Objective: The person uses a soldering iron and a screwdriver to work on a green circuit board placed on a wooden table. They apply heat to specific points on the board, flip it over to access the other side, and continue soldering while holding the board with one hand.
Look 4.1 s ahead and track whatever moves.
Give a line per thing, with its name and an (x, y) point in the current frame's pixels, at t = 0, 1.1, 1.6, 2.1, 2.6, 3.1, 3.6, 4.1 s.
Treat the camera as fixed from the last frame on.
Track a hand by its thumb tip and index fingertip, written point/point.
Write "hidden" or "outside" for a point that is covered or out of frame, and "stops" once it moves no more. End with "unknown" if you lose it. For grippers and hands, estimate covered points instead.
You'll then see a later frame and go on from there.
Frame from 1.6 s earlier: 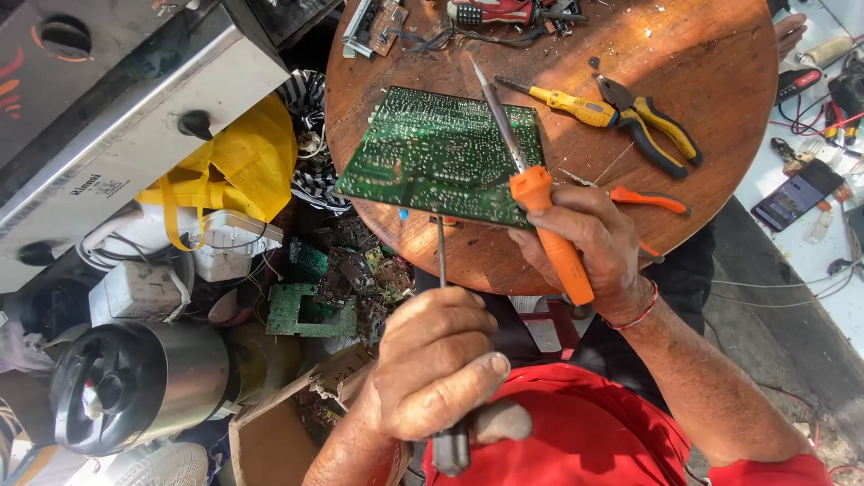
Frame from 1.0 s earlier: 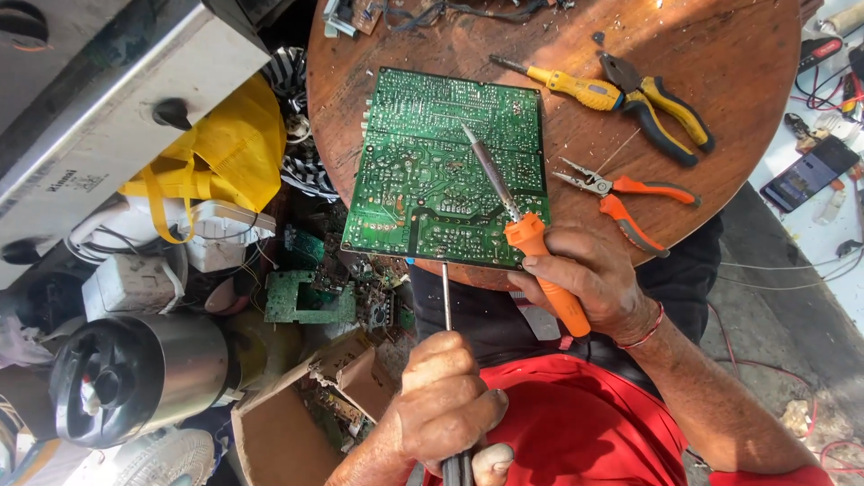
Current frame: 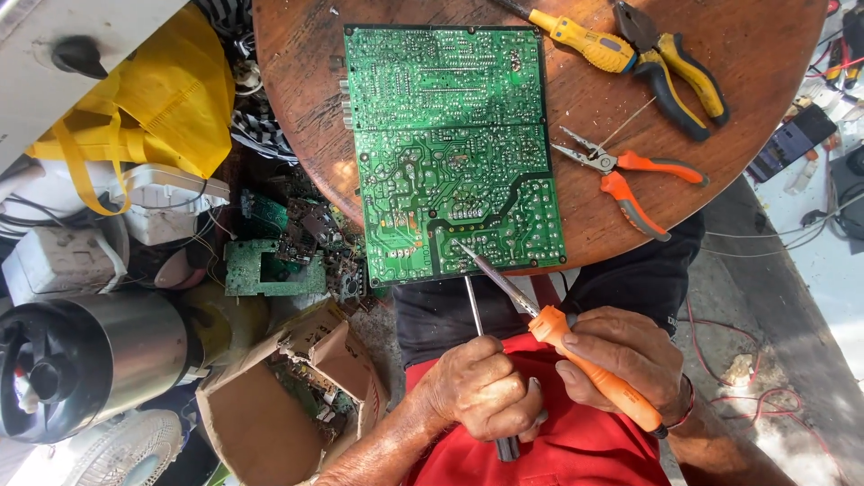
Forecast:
orange-handled soldering iron: (553, 328) (574, 283) (568, 294) (561, 311) (545, 328) (546, 326) (557, 319) (571, 311)
right hand: (559, 360)/(568, 339) (606, 295)/(589, 279) (588, 321)/(583, 293) (573, 337)/(576, 313) (546, 357)/(554, 339) (551, 360)/(554, 342) (565, 348)/(570, 331) (589, 343)/(586, 318)

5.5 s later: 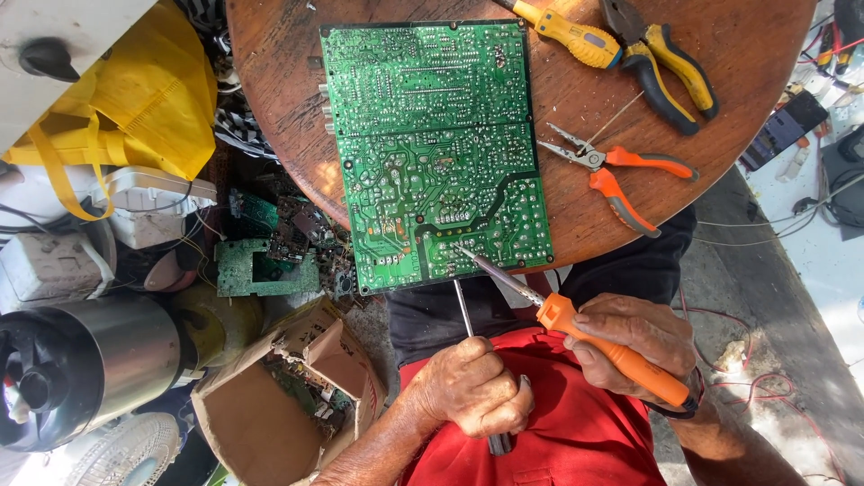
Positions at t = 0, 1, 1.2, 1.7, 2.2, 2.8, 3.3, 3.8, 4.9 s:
orange-handled soldering iron: (562, 315) (563, 307) (562, 312) (537, 337) (540, 338) (545, 337) (538, 338) (537, 339) (551, 333)
left hand: (527, 410)/(527, 387) (526, 404)/(523, 387) (526, 403)/(524, 388) (531, 417)/(529, 391) (532, 408)/(528, 391) (531, 403)/(527, 388) (527, 393)/(527, 387) stops
right hand: (577, 346)/(577, 321) (586, 334)/(586, 312) (579, 337)/(579, 316) (535, 367)/(541, 353) (549, 356)/(546, 359) (557, 365)/(551, 361) (561, 372)/(542, 362) (556, 372)/(539, 361) (552, 366)/(549, 356)

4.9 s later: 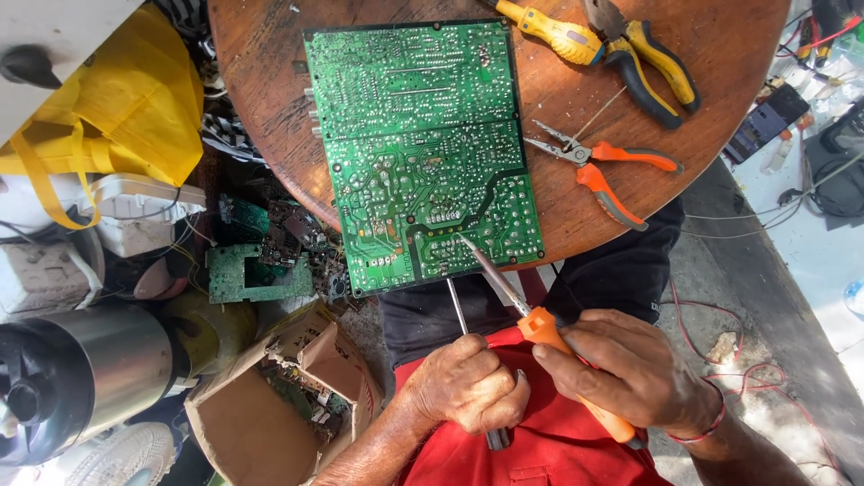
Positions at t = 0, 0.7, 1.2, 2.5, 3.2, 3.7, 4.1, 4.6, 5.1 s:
orange-handled soldering iron: (541, 328) (535, 334) (561, 284) (555, 288) (563, 278) (564, 280) (564, 279) (564, 281) (535, 304)
right hand: (543, 360)/(540, 351) (541, 365)/(535, 354) (574, 315)/(577, 290) (570, 316)/(572, 296) (588, 301)/(583, 281) (591, 303)/(586, 280) (589, 302)/(583, 282) (588, 304)/(581, 286) (537, 337)/(541, 317)

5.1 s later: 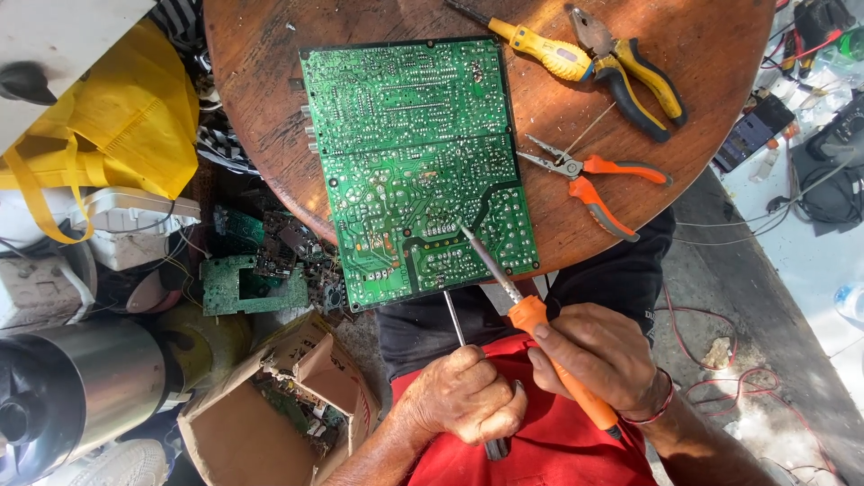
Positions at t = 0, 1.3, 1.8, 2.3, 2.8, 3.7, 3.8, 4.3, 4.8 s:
orange-handled soldering iron: (531, 316) (569, 267) (571, 247) (576, 253) (623, 214) (530, 320) stops
right hand: (532, 349)/(537, 329) (597, 279)/(585, 264) (602, 249)/(586, 240) (614, 258)/(600, 249) (609, 246)/(629, 233) (535, 352)/(539, 333) (531, 352)/(536, 334) (536, 356)/(542, 334) (532, 355)/(536, 339)

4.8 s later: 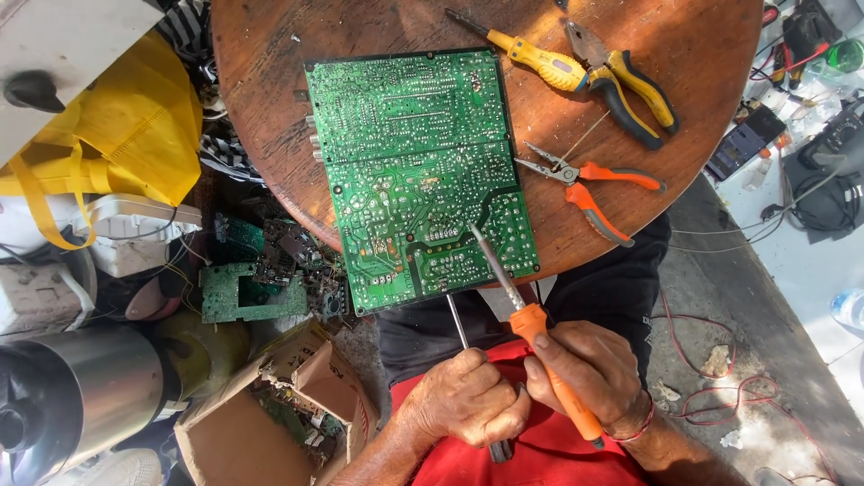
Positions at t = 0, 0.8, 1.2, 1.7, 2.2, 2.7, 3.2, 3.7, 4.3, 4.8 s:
orange-handled soldering iron: (531, 324) (524, 320) (529, 324) (525, 322) (653, 340) (526, 321) (528, 316) (535, 321) (525, 320) (526, 316)
right hand: (531, 356)/(535, 340) (532, 352)/(538, 331) (539, 357)/(544, 332) (531, 355)/(538, 334) (660, 381)/(714, 449) (534, 354)/(540, 331) (539, 349)/(542, 326) (547, 356)/(551, 331) (535, 353)/(539, 328) (538, 348)/(540, 324)

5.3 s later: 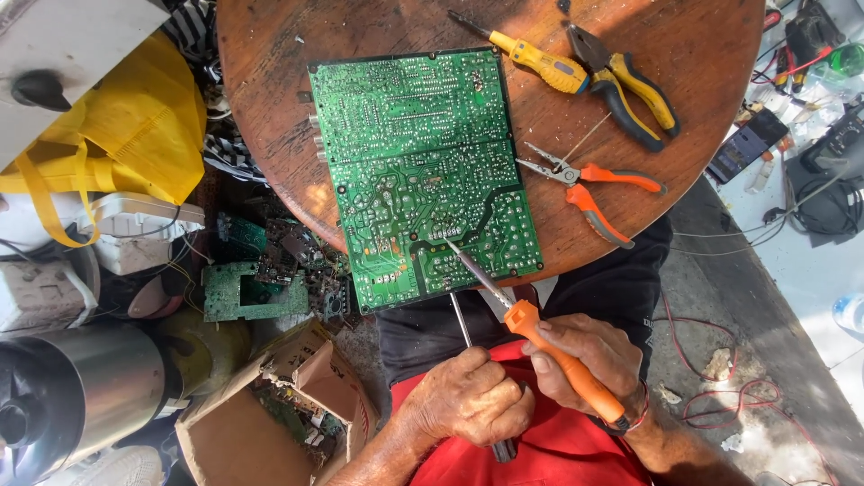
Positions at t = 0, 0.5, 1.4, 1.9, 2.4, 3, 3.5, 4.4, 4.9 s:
orange-handled soldering iron: (527, 320) (519, 320) (532, 302) (523, 315) (509, 325) (531, 298) (538, 292) (511, 320) (519, 317)
left hand: (527, 396)/(522, 396) (521, 388)/(517, 397) (526, 391)/(520, 400) (524, 389)/(517, 400) (520, 393)/(508, 414) (528, 386)/(519, 398) (530, 390)/(518, 399) (530, 387)/(506, 407) (528, 386)/(517, 401)
right hand: (535, 351)/(539, 330) (531, 351)/(535, 326) (556, 331)/(549, 307) (532, 345)/(538, 323) (516, 356)/(523, 335) (555, 324)/(547, 302) (564, 313)/(556, 295) (523, 353)/(528, 329) (532, 347)/(534, 324)

